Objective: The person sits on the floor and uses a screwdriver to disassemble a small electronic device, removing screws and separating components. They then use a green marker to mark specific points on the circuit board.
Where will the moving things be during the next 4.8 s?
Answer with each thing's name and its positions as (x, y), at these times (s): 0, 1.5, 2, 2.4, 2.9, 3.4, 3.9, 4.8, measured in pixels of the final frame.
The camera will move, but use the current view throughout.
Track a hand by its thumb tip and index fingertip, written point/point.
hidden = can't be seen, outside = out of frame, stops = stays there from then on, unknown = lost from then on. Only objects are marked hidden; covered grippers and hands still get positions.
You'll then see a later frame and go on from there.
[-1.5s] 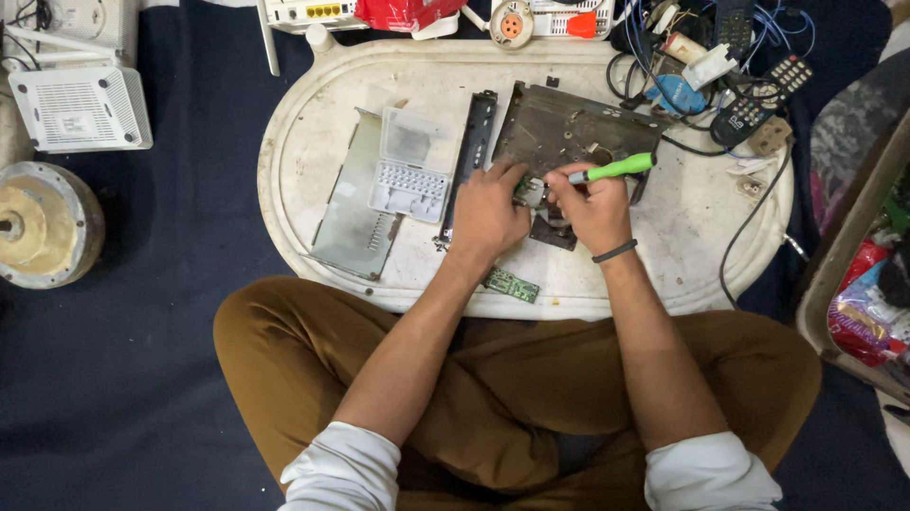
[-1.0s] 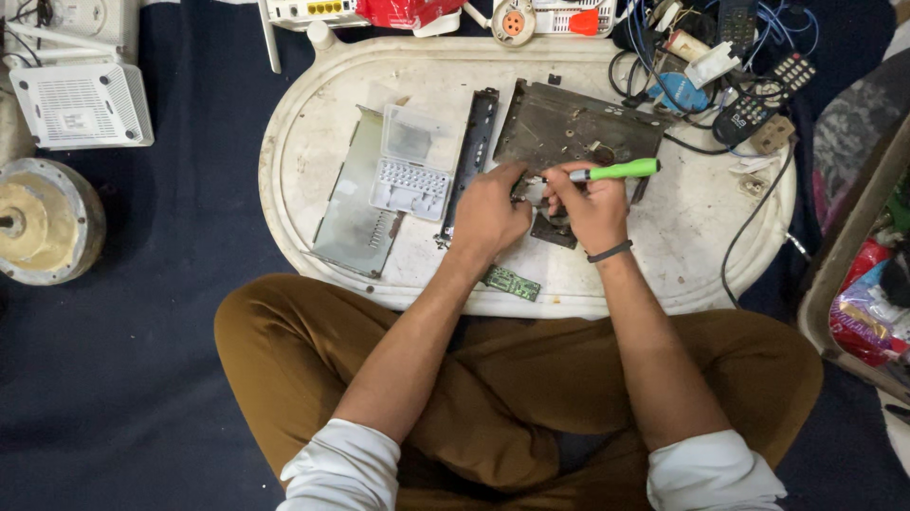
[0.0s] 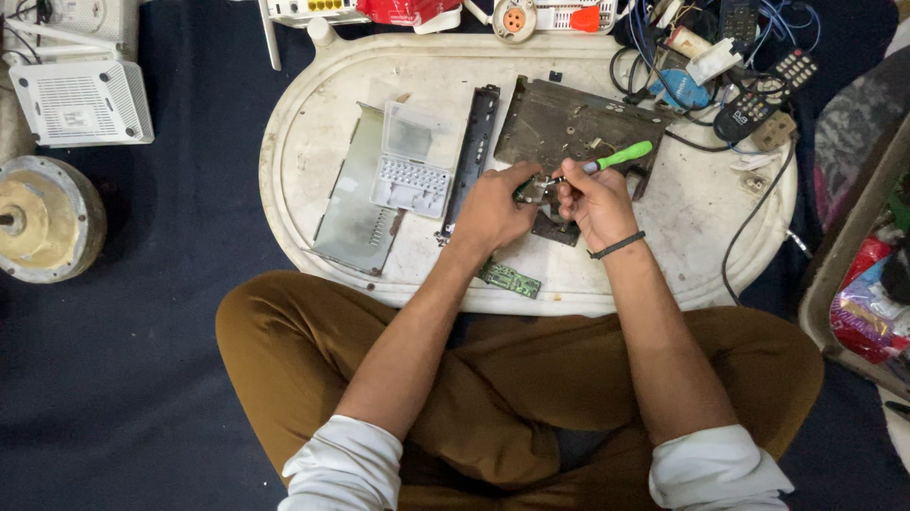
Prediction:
green-handled screwdriver: (601, 163) (565, 197) (604, 158) (598, 165) (600, 161) (585, 176) (582, 178) (584, 165)
left hand: (529, 207)/(538, 168) (520, 196)/(526, 161) (521, 203)/(530, 167) (525, 206)/(530, 167) (537, 203)/(538, 166) (527, 192)/(522, 159) stops
right hand: (570, 163)/(562, 178) (534, 186)/(542, 181) (561, 163)/(552, 177) (563, 166)/(553, 180) (573, 158)/(562, 171) (544, 180)/(540, 181) (539, 182)/(539, 182) (542, 176)/(538, 189)

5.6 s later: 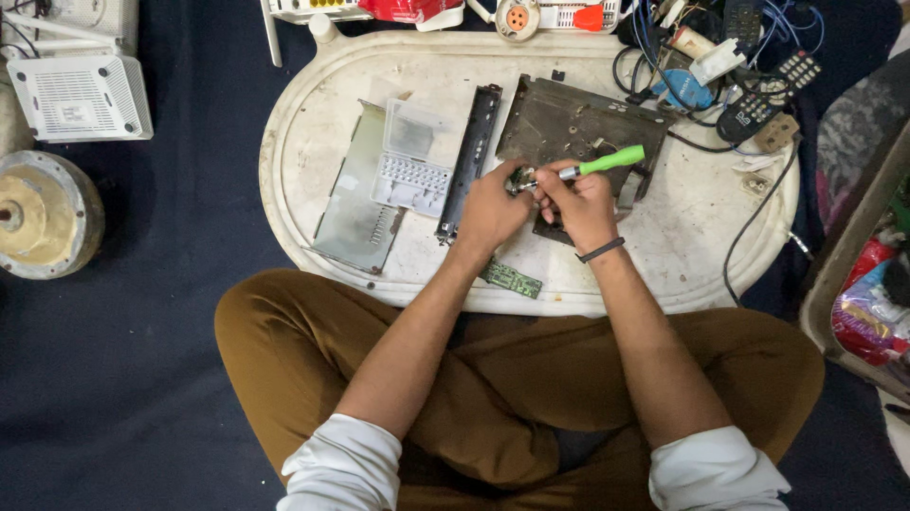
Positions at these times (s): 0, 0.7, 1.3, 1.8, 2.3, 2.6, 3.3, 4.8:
green-handled screwdriver: (586, 168) (580, 186) (585, 185) (598, 177) (592, 176) (565, 195) (541, 220) (588, 199)
left hand: (526, 190)/(522, 162) (529, 190)/(535, 164) (533, 186)/(544, 168) (523, 191)/(528, 160) (517, 194)/(517, 156) (516, 195)/(513, 160) (530, 189)/(524, 142) (521, 181)/(524, 145)
right hand: (542, 174)/(540, 178) (532, 181)/(532, 175) (538, 182)/(537, 174) (551, 169)/(552, 163) (547, 170)/(550, 169) (533, 184)/(538, 176) (539, 194)/(528, 168) (576, 163)/(573, 148)

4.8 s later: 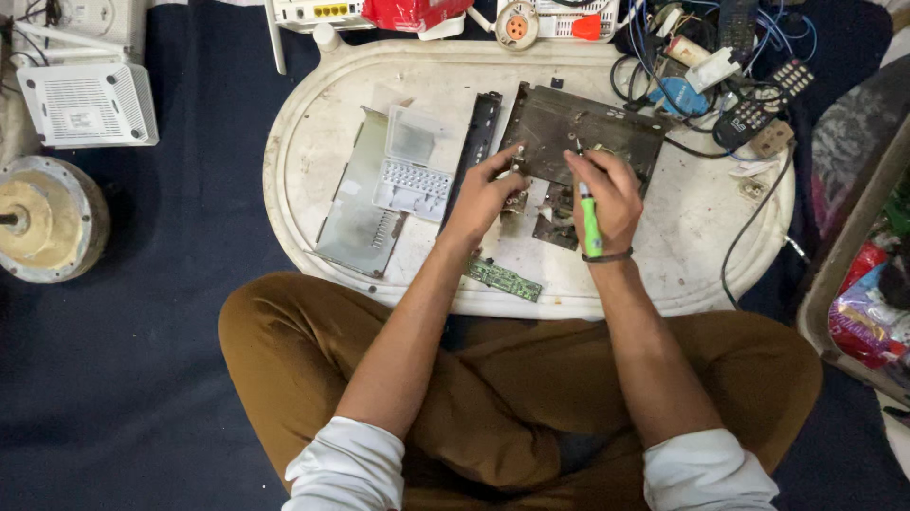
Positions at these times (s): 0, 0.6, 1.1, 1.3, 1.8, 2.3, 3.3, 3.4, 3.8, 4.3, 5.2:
green-handled screwdriver: (587, 203) (588, 194) (582, 198) (577, 196) (581, 195) (587, 192) (586, 185) stops
left hand: (520, 185)/(523, 150) (515, 180)/(532, 156) (520, 187)/(538, 166) (520, 188)/(537, 166) (520, 189)/(537, 168) (518, 190)/(530, 152) (528, 193)/(538, 156) stops
right hand: (575, 168)/(572, 153) (551, 180)/(549, 168) (544, 180)/(545, 170) (541, 180)/(544, 170) (543, 176)/(545, 174) (546, 178)/(549, 162) stops

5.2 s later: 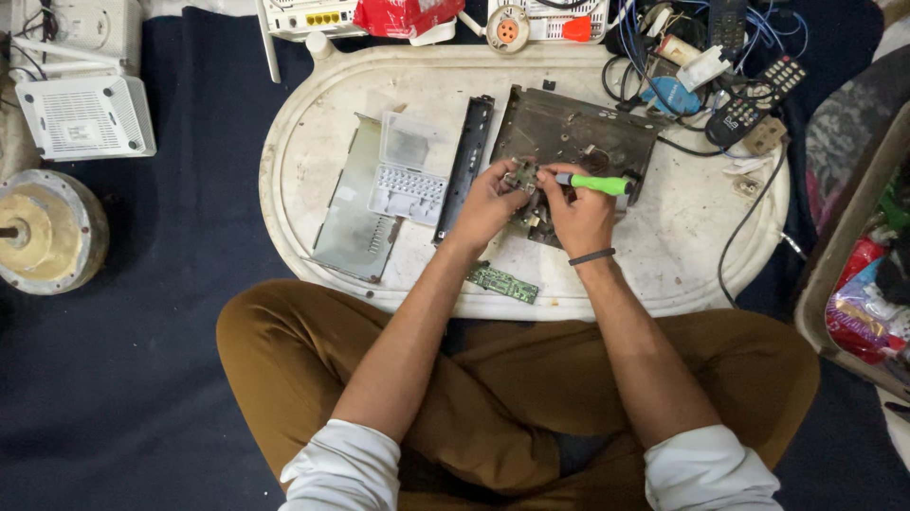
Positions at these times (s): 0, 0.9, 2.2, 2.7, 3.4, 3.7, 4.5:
left hand: (528, 195)/(535, 165) (508, 184)/(524, 162) stops

